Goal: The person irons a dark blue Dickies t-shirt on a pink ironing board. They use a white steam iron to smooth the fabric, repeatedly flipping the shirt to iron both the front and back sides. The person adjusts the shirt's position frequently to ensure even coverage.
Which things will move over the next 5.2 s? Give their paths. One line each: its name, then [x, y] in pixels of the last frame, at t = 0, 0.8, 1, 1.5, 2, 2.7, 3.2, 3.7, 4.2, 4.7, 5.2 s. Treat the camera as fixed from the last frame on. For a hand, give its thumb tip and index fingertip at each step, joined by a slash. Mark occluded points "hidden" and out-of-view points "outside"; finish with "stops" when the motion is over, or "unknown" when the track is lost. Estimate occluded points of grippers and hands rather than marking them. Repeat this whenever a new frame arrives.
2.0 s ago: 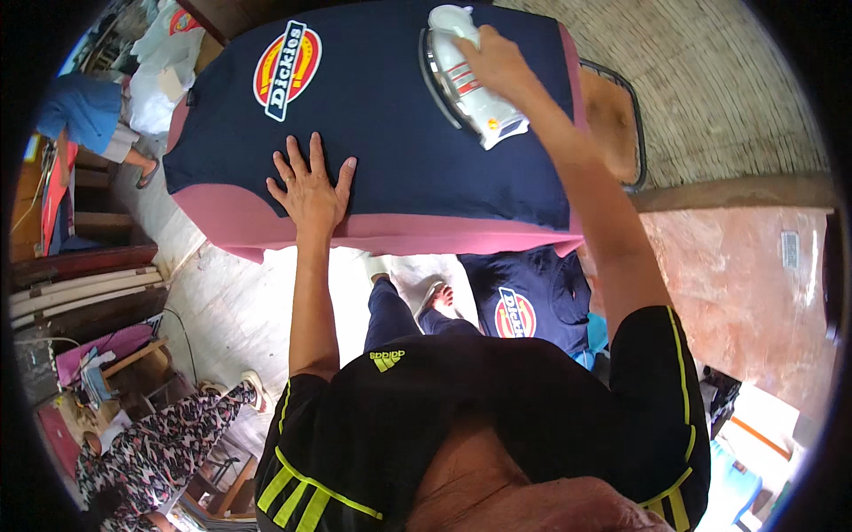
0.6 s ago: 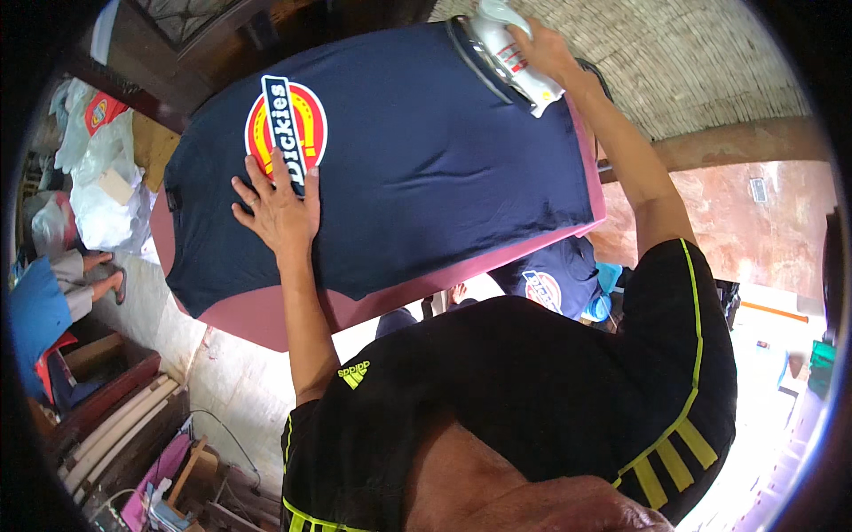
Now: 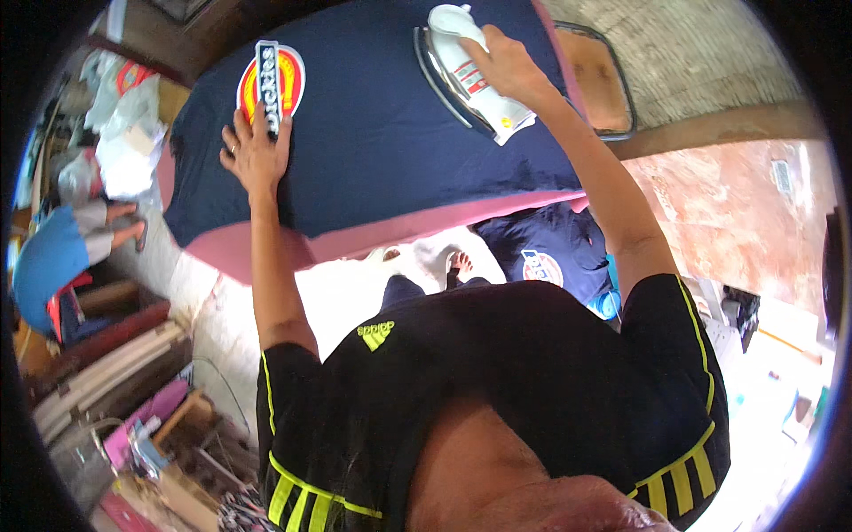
white steam iron: [470, 76] [376, 145] [379, 118] [311, 181] [329, 207] [287, 263] [270, 249] [199, 233] [198, 228] [273, 240] [204, 221]
dark blue Dickies t-shirt: [366, 122] [366, 122] [366, 122] [366, 122] [366, 122] [366, 122] [345, 121] [365, 114] [362, 125] [360, 103] [364, 103]
left hand: [287, 119]/[258, 104] [230, 156]/[203, 152] [219, 162]/[191, 159] [200, 184]/[177, 188] [293, 241]/[282, 246] [257, 255]/[255, 256] [175, 225]/[179, 235] [180, 224]/[189, 229] [164, 240]/[164, 235] [167, 223]/[160, 231] [163, 214]/[165, 223]
right hand: [463, 39]/[484, 39] [366, 125]/[378, 106] [366, 101]/[383, 85] [301, 174]/[309, 152] [306, 191]/[323, 168] [273, 249]/[293, 244] [265, 244]/[281, 228] [186, 231]/[199, 211] [170, 222]/[185, 204] [259, 231]/[280, 211] [185, 215]/[204, 198]

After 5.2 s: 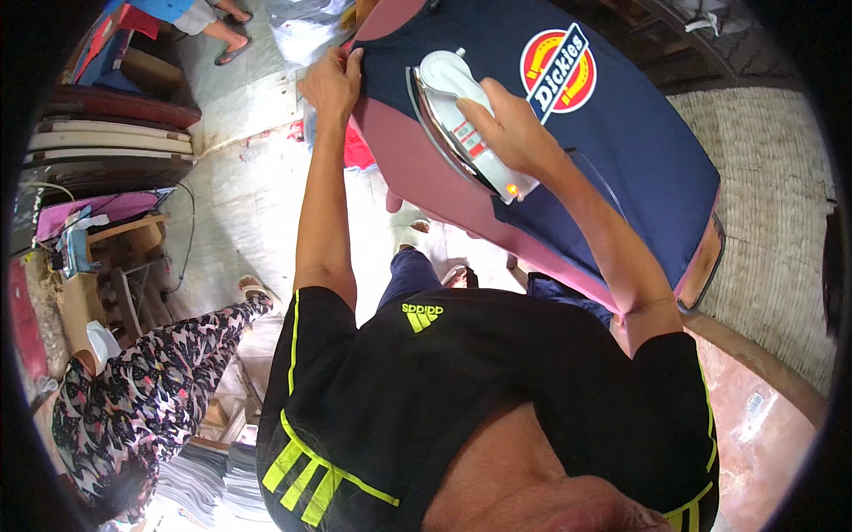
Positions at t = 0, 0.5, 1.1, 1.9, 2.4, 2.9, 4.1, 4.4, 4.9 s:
white steam iron: [466, 126] [431, 102] [447, 102] [611, 176] [656, 161] [685, 236] [616, 285] [569, 263] [639, 240]
dark blue Dickies t-shirt: [566, 140] [578, 160] [562, 169] [544, 160] stops
left hand: [362, 50]/[346, 56] [360, 49]/[352, 68] [373, 59]/[369, 47] [540, 218]/[549, 164] [541, 223]/[555, 173] [543, 206]/[548, 164] [519, 160]/[513, 120] [484, 145]/[477, 108] [542, 186]/[540, 146]
right hand: [462, 104]/[480, 108] [432, 87]/[448, 83] [440, 86]/[462, 83] [633, 165]/[629, 179] [682, 126]/[681, 124] [716, 214]/[708, 211] [627, 289]/[633, 268] [575, 273]/[575, 253] [653, 233]/[657, 235]

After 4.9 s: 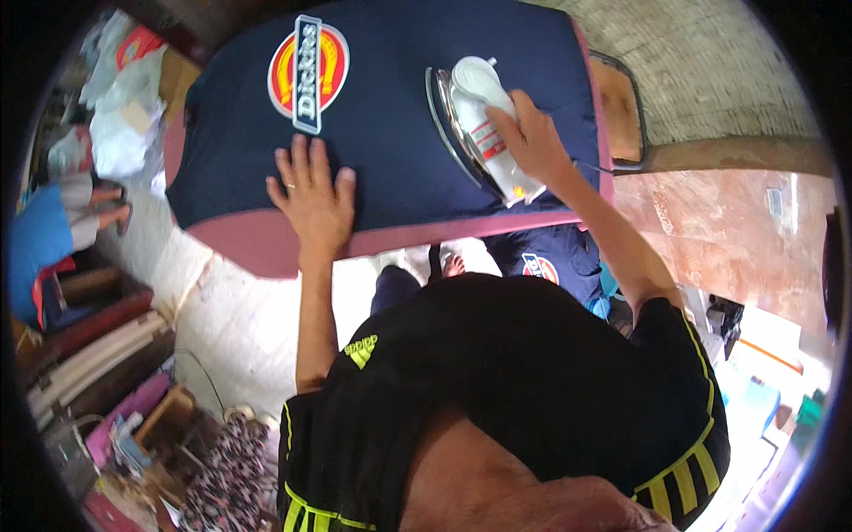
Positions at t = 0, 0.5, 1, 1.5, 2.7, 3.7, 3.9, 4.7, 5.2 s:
white steam iron: [483, 130] [562, 67] [580, 104] [570, 87] [519, 207] [413, 38] [424, 11] [547, 94] [589, 157]
left hand: [345, 172]/[315, 143] [468, 195]/[461, 146] [466, 194]/[459, 146] [493, 194]/[484, 149] [406, 207]/[363, 183] [388, 151]/[359, 120] [385, 156]/[358, 122] [375, 150]/[349, 116] [364, 155]/[331, 127]
right hand: [488, 111]/[504, 107] [576, 29]/[582, 37] [597, 94]/[608, 89] [582, 32]/[586, 37] [530, 210]/[523, 188] [407, 13]/[425, 10] outside [555, 78]/[569, 80] [603, 154]/[612, 146]

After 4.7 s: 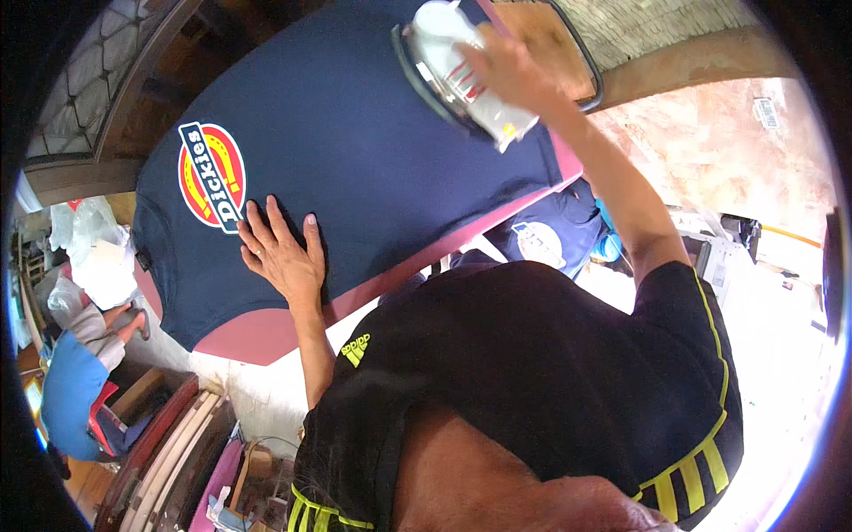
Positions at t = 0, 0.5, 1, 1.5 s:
white steam iron: [461, 73] [536, 127] [579, 54] [558, 59]
left hand: [310, 217]/[270, 198] [301, 228]/[260, 216] [378, 150]/[361, 129] [501, 75]/[511, 67]
right hand: [460, 51]/[479, 44] [551, 118]/[559, 102] [578, 22]/[580, 32] [565, 26]/[573, 10]

